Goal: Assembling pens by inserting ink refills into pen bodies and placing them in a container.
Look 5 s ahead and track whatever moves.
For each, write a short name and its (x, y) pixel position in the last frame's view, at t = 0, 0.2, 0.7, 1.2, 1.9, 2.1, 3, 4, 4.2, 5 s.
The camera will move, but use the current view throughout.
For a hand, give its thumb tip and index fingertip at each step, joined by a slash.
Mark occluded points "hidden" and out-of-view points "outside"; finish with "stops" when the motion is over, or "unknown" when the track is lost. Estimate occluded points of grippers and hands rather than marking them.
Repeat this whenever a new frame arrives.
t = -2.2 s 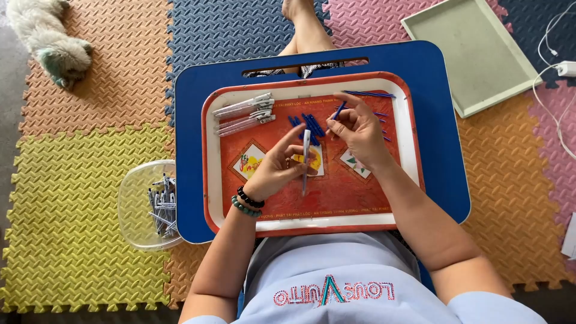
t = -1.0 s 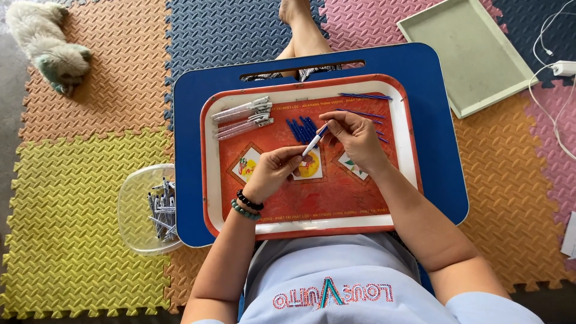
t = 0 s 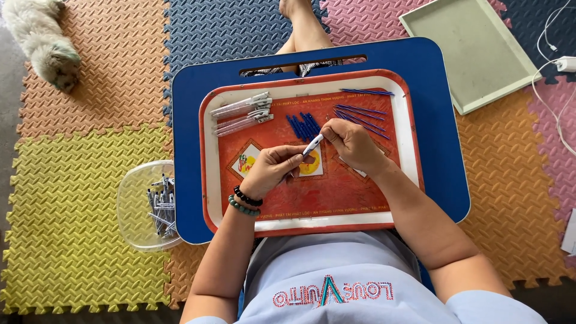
white and clear pen body: (307, 150) (307, 151) (310, 152) (309, 154) (155, 165) hidden hidden hidden hidden hidden
white and clear pen body: hidden hidden hidden hidden hidden hidden (277, 116) (301, 140) (302, 142) (305, 150)
left hand: (299, 156)/(306, 146) (300, 156)/(307, 147) (302, 159)/(307, 150) (302, 160)/(307, 150) (159, 174)/(158, 165) (154, 177)/(143, 167) (280, 128)/(275, 109) (301, 144)/(301, 134) (303, 148)/(305, 139) (306, 154)/(311, 142)
right hand: (322, 128)/(319, 139) (323, 129)/(324, 142) (322, 129)/(329, 146) (322, 128)/(327, 148) (346, 106)/(349, 107) (331, 121)/(333, 118) (329, 120)/(330, 112) (323, 122)/(324, 120) (322, 125)/(323, 124) (378, 95)/(373, 83)

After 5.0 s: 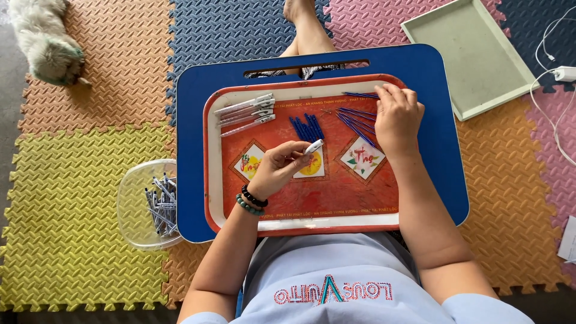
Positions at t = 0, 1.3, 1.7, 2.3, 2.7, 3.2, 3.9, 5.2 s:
white and clear pen body: (306, 152) (288, 140) (287, 140) (300, 158) (303, 155) (295, 147) (292, 150) (304, 152)
short blue pen plunger: hidden hidden hidden hidden hidden hidden (324, 120) (328, 132)
thin blue ink refill: hidden hidden (351, 116) (327, 123) (337, 121) (295, 112) hidden hidden
bunch of blue ink refills: (365, 95) (352, 122) stops
left hand: (307, 156)/(312, 144) (284, 137)/(279, 121) (281, 135)/(277, 120) (303, 155)/(303, 138) (303, 160)/(309, 146) (294, 146)/(290, 124) (293, 146)/(289, 125) (303, 157)/(312, 141)
right hand: (378, 100)/(374, 89) (358, 118)/(358, 113) (359, 121)/(359, 119) (338, 119)/(336, 119) (335, 122)/(332, 121) (322, 128)/(320, 118) (332, 128)/(327, 117) (332, 128)/(334, 119)

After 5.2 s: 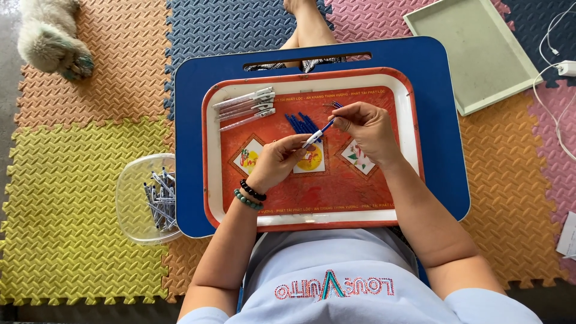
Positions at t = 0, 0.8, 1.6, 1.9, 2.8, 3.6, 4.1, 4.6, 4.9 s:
white and clear pen body: (304, 145) (304, 143) (297, 138) (298, 137) (300, 145) (165, 149) hidden hidden hidden
white and clear pen body: (248, 120) (248, 120) (248, 120) (248, 120) (248, 120) (248, 120) (248, 120) (252, 108) (291, 109)
left hand: (303, 150)/(312, 134) (304, 148)/(307, 129) (288, 144)/(291, 138) (289, 144)/(293, 138) (289, 152)/(294, 146) (161, 160)/(160, 155) (148, 161)/(141, 153) (241, 111)/(243, 108) (287, 128)/(290, 112)
right hand: (333, 121)/(335, 112) (325, 127)/(325, 124) (328, 124)/(329, 124) (327, 122)/(329, 120) (325, 122)/(330, 138) (305, 205)/(310, 197) (281, 201)/(284, 203) (322, 87)/(316, 78) (333, 85)/(326, 74)

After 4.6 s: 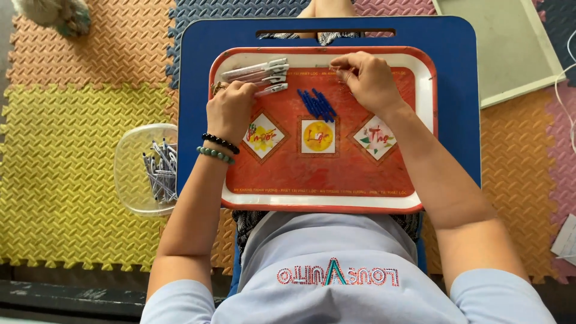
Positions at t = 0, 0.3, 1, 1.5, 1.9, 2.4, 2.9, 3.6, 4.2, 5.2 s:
white and clear pen body: (263, 92) (305, 96) (326, 119) (311, 111) (315, 114) (317, 115) (320, 118) (301, 106) (312, 114) (317, 116)
short blue pen plunger: hidden hidden hidden hidden hidden hidden hidden (326, 104) (351, 79) (346, 93)
thin blue ink refill: hidden hidden hidden (367, 95) (370, 92) (349, 91) (341, 97) (310, 79) (321, 84) hidden
left hand: (249, 94)/(251, 91) (297, 115)/(302, 98) (317, 132)/(321, 114) (313, 122)/(310, 101) (312, 123)/(310, 107) (313, 125)/(313, 110) (317, 127)/(320, 114) (301, 113)/(300, 101) (308, 121)/(309, 107) (311, 127)/(313, 113)
right hand: (338, 74)/(332, 63) (350, 72)/(344, 59) (346, 87)/(349, 81) (375, 104)/(378, 98) (379, 98)/(380, 96) (357, 89)/(356, 88) (339, 98)/(330, 82) (337, 112)/(341, 106) (359, 81)/(355, 80) (358, 84)/(355, 86)

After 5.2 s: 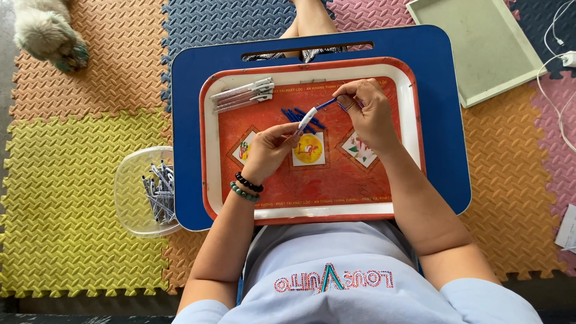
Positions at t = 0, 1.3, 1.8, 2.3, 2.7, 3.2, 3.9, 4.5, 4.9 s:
white and clear pen body: (301, 127) (302, 130) (302, 129) (302, 129) (304, 130) (304, 130) (305, 130) (153, 172) hidden
left hand: (298, 137)/(299, 124) (298, 137)/(301, 128) (298, 136)/(301, 127) (298, 136)/(302, 126) (299, 137)/(302, 128) (301, 138)/(303, 129) (301, 139)/(303, 129) (153, 183)/(148, 178) (218, 104)/(222, 98)
right hand: (337, 95)/(335, 96) (336, 100)/(339, 97) (337, 100)/(335, 96) (339, 99)/(337, 95) (329, 110)/(328, 108) (322, 107)/(327, 122) (324, 104)/(331, 124) (322, 111)/(324, 106) (323, 109)/(325, 106)

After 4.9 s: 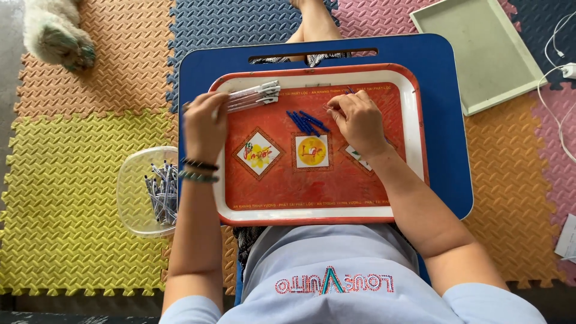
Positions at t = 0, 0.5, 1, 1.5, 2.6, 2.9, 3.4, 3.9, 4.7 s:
white and clear pen body: hidden (261, 90) (313, 132) (313, 134) (300, 125) (303, 129) (309, 134) stops
thin blue ink refill: hidden hidden hidden hidden (355, 105) (344, 105) (332, 115) (334, 120) (333, 114)
left hand: (226, 102)/(230, 95) (254, 96)/(261, 89) (307, 139)/(311, 129) (306, 141)/(310, 130) (294, 131)/(298, 120) (297, 134)/(303, 123) (301, 140)/(308, 130) (300, 145)/(308, 137) (302, 146)/(310, 135)
right hand: (329, 110)/(331, 107) (340, 101)/(333, 93) (330, 103)/(335, 96) (330, 108)/(336, 102) (365, 107)/(366, 105) (340, 104)/(339, 102) (329, 114)/(332, 112) (329, 122)/(331, 117) (333, 115)/(334, 94)

